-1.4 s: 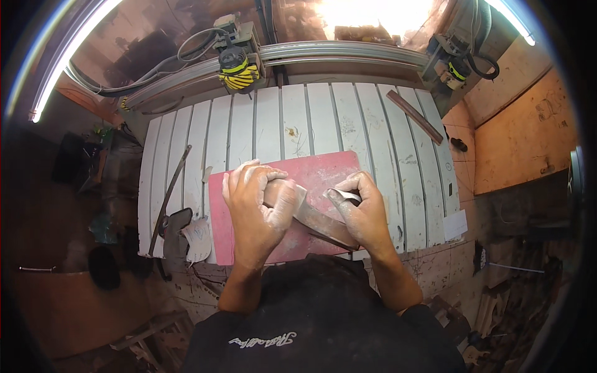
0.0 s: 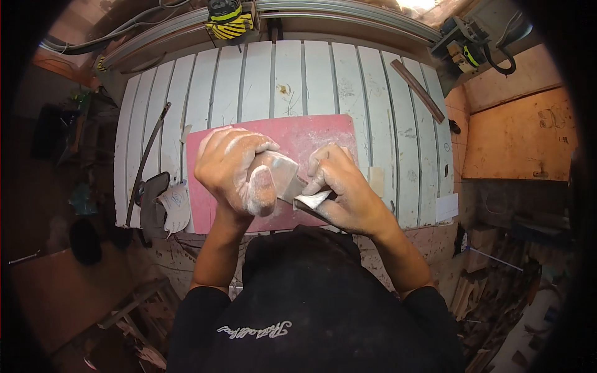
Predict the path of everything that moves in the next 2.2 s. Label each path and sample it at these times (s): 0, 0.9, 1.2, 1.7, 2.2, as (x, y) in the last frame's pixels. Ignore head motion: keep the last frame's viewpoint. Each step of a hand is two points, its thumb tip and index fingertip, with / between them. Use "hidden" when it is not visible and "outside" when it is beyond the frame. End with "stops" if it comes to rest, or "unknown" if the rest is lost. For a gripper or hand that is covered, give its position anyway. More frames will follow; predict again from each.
folded white sandpaper: (314, 199) (327, 200) stops
right hand: (304, 207)/(318, 199) (310, 210)/(320, 198) (305, 208)/(316, 195) (305, 204)/(322, 192) (302, 203)/(323, 186)

